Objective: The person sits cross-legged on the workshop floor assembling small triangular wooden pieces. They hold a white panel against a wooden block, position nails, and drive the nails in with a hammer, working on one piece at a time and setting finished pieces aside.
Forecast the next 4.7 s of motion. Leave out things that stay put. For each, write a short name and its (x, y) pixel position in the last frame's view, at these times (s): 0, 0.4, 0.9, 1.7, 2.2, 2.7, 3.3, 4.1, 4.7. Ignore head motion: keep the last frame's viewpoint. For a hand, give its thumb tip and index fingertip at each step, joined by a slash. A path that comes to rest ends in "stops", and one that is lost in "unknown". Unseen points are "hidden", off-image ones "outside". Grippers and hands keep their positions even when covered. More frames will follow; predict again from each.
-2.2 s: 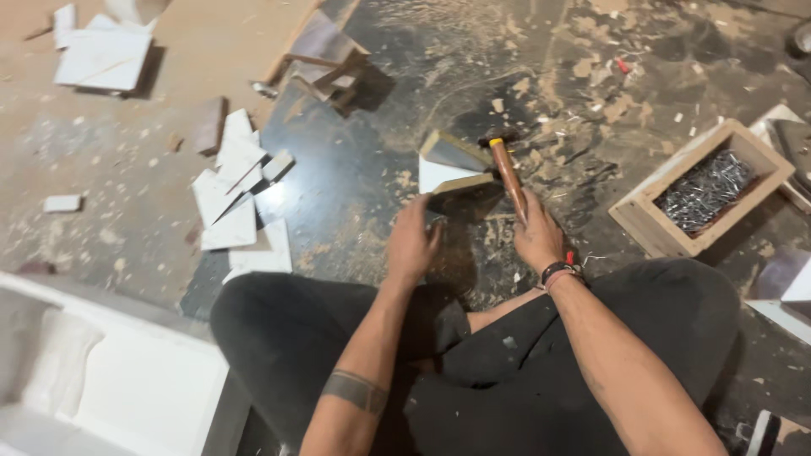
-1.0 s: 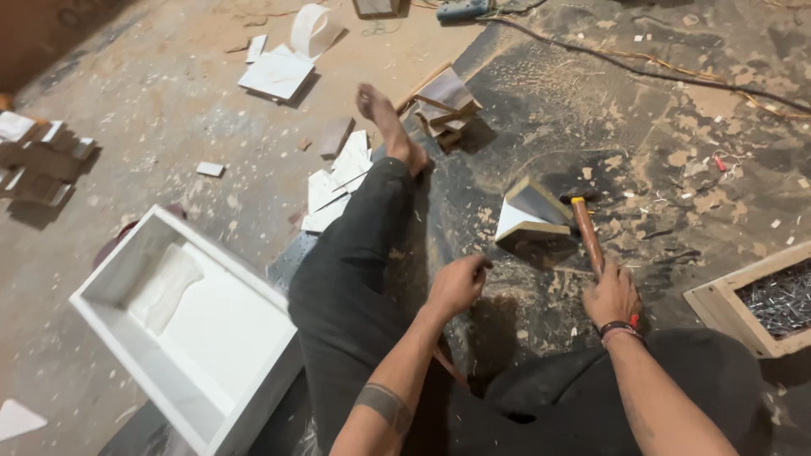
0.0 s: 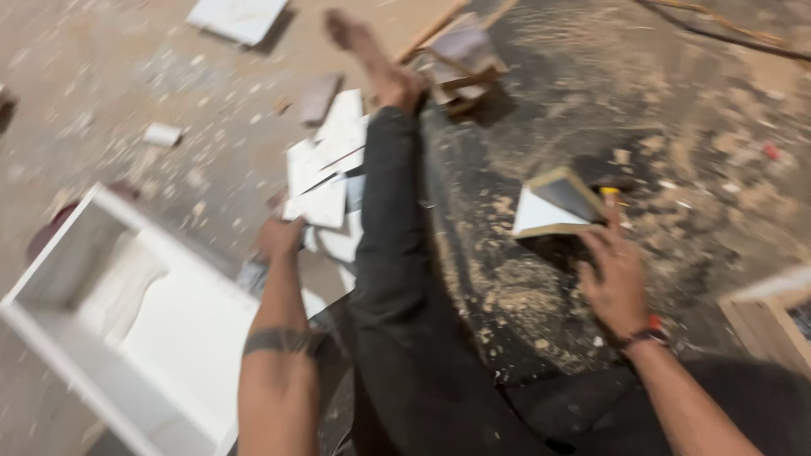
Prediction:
tapered wooden block assembly: (555, 206) (555, 206) (555, 206) (555, 206) (555, 206) (551, 210) (552, 211) (549, 203) (536, 186)
white trapezoid panel: (318, 205) (318, 198) (562, 202) (608, 222) (588, 201) (587, 197) (589, 198) (586, 191) (573, 173)
left hand: (308, 215)/(292, 225) (313, 210)/(278, 200) (542, 181)/(584, 175) (600, 194)/(620, 183) (590, 193)/(581, 158) (557, 221)/(556, 196) (554, 225)/(552, 198) (573, 213)/(547, 193) (565, 193)/(537, 178)
right hand: (585, 266)/(585, 232) (579, 268)/(586, 233) (605, 241)/(621, 204) (594, 243)/(609, 231) (610, 235)/(620, 221) (598, 236)/(597, 229) (606, 233)/(603, 226) (600, 229)/(598, 227) (589, 212)/(592, 202)

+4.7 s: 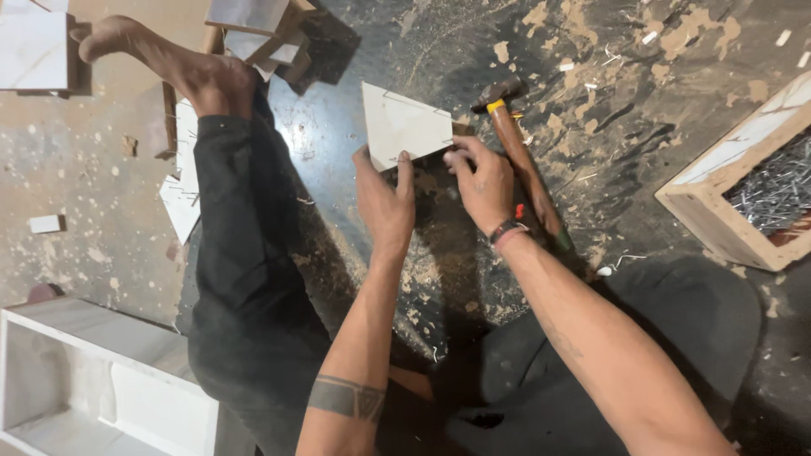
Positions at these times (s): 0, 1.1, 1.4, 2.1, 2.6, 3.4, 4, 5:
wooden-handled hammer with yellow tape: (518, 152) (569, 207) (552, 184) (496, 176) (529, 188) (459, 174) (487, 161) (477, 187)
tapered wooden block assembly: (403, 134) (405, 125) (403, 124) (392, 122) stops
white trapezoid panel: (403, 125) (405, 123) (402, 121) (390, 120) (388, 119) (384, 115) (388, 115) (383, 123)
left hand: (405, 152)/(373, 143) (408, 154)/(376, 147) (407, 152)/(374, 144) (395, 150)/(361, 142) (392, 149)/(359, 140) (390, 143)/(354, 133) (391, 148)/(361, 137) (367, 171)/(353, 145)
right hand: (450, 156)/(452, 141) (523, 250)/(497, 246) (505, 232)/(482, 232) (483, 226)/(471, 238) (490, 214)/(477, 221) (461, 207)/(457, 235) (489, 206)/(476, 228) (479, 223)/(466, 244)

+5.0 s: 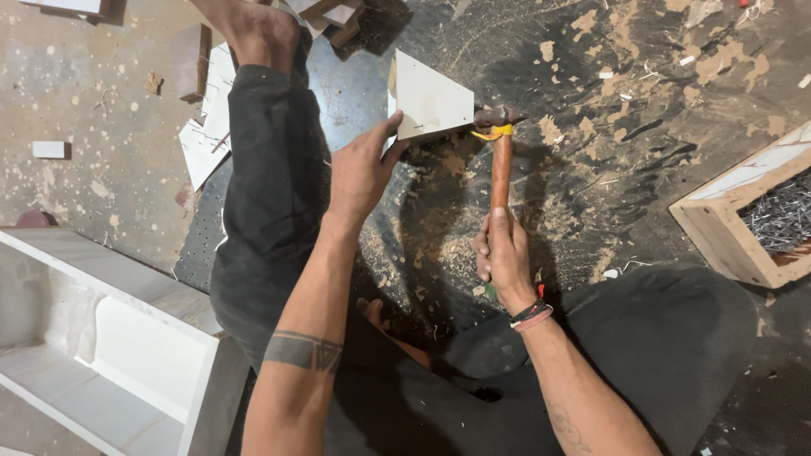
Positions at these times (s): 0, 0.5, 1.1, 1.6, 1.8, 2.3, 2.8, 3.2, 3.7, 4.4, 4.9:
wooden-handled hammer with yellow tape: (502, 177) (485, 176) (475, 168) (487, 189) (447, 179) (473, 166) (475, 197) (434, 179) (590, 114) (632, 105) (633, 127)
tapered wooden block assembly: (426, 101) (424, 101) (420, 101) (421, 102) (418, 96) (418, 101) (421, 101) (419, 98) (426, 104) (436, 127) (479, 119)
left hand: (405, 142)/(397, 114) (406, 142)/(396, 120) (403, 140)/(392, 122) (400, 140)/(387, 122) (395, 139)/(385, 115) (396, 140)/(386, 116) (399, 143)/(370, 83) (396, 145)/(371, 92) (421, 128)/(401, 113) (481, 131)/(477, 71) (492, 160)/(488, 101)
right hand: (502, 209)/(485, 229) (489, 211)/(475, 233) (483, 211)/(467, 234) (477, 230)/(461, 240) (459, 214)/(451, 236) (470, 214)/(458, 233) (467, 222)/(453, 232) (451, 210)/(444, 231) (582, 153)/(579, 161) (589, 149)/(605, 126) (520, 209)/(530, 205)

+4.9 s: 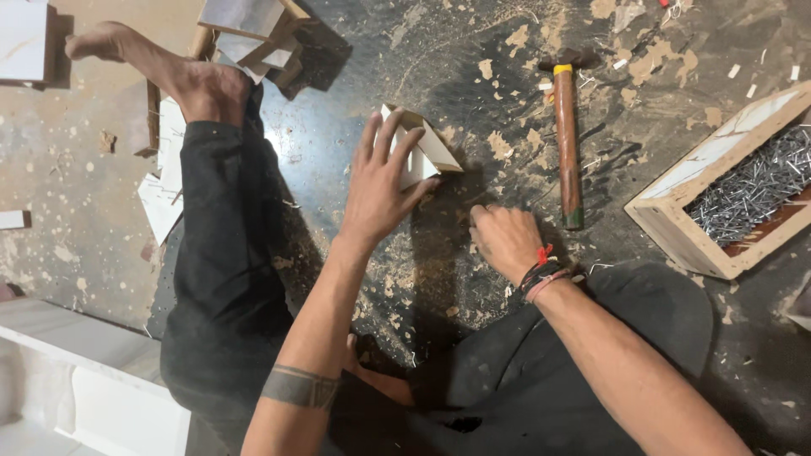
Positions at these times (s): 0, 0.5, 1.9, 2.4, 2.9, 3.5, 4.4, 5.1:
wooden-handled hammer with yellow tape: (568, 139) (568, 139) (480, 223) (475, 231) (477, 235) (494, 233) (495, 210) (483, 210)
tapered wooden block assembly: (418, 148) (402, 158) (398, 148) (401, 143) (408, 138) (419, 134) (433, 149) (431, 148)
left hand: (435, 188)/(420, 132) (442, 253)/(457, 231) (421, 182)/(416, 169) (428, 181)/(425, 167) (433, 179)/(428, 166) (449, 176)/(431, 144) (445, 196)/(451, 150) (446, 202)/(444, 146)
right hand: (474, 230)/(483, 224) (465, 246)/(462, 249) (495, 273)/(495, 265) (495, 280)/(502, 258) (503, 286)/(511, 260) (512, 278)/(506, 262) (533, 228)/(516, 245) (523, 237)/(506, 254)

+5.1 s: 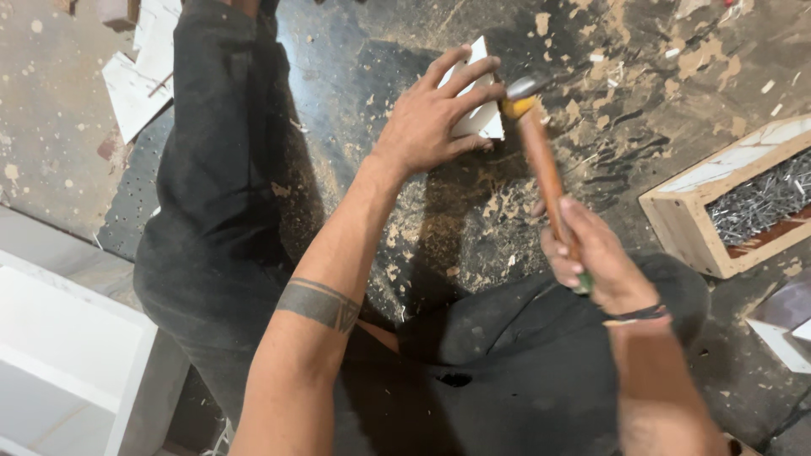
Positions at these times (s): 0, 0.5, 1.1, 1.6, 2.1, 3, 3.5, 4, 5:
wooden-handled hammer with yellow tape: (542, 165) (540, 175) (538, 177) (537, 181) (577, 185) (545, 197) (546, 188) (720, 164) (703, 125)
tapered wooden block assembly: (474, 94) (475, 96) (477, 98) (476, 98) (476, 99) (479, 98) (481, 95) (464, 64) (464, 64)
left hand: (483, 153)/(500, 92) (487, 158)/(506, 100) (497, 149)/(507, 102) (498, 148)/(507, 102) (473, 156)/(509, 95) (462, 155)/(498, 61) (463, 151)/(494, 56) (497, 163)/(546, 126) (562, 116)/(555, 118)
right hand: (566, 202)/(539, 217) (565, 209)/(539, 226) (561, 210)/(536, 229) (561, 214)/(535, 231) (569, 242)/(562, 229) (580, 249)/(590, 218) (592, 245)/(606, 210) (678, 213)/(658, 203) (662, 186)/(645, 170)

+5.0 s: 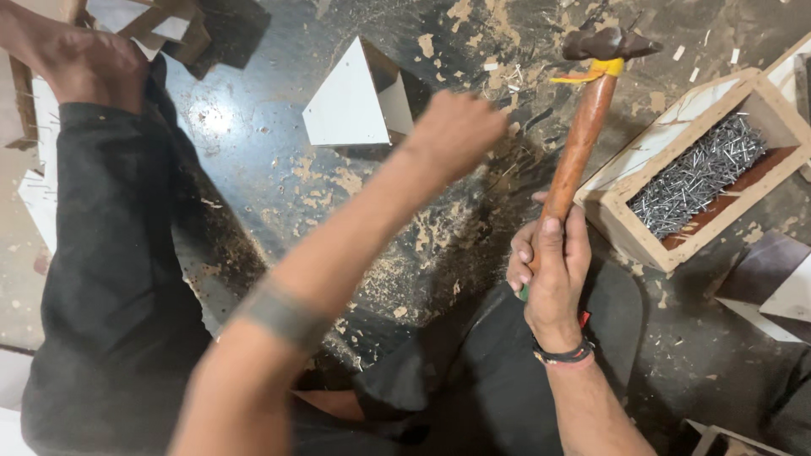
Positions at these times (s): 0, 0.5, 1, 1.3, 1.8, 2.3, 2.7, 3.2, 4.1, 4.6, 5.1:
wooden-handled hammer with yellow tape: (580, 142) (532, 152) (472, 168) (448, 167) (392, 180) (392, 170) (458, 175) (444, 185) (431, 221) (384, 207) (381, 199)
tapered wooden block assembly: (356, 99) (356, 99) (356, 99) (351, 94) (359, 83) (393, 64) (406, 66) (366, 80) (339, 133) (309, 131) (303, 134)
left hand: (470, 137)/(465, 140) (451, 187)/(446, 170) (278, 162)/(281, 150) (297, 139)/(301, 127) (312, 140)/(305, 128) (348, 123)/(341, 117) (378, 136)/(331, 66) (360, 146)/(312, 111) (332, 116)/(316, 101) (293, 165)/(264, 149) (279, 166)/(261, 147)
right hand: (554, 214)/(540, 196) (517, 218)/(506, 202) (470, 227)/(464, 213) (447, 228)/(443, 212) (402, 251)/(403, 229) (412, 235)/(416, 205) (456, 242)/(455, 216) (449, 250)/(442, 231) (431, 269)/(414, 264) (393, 268)/(387, 262) (385, 252)/(383, 250)

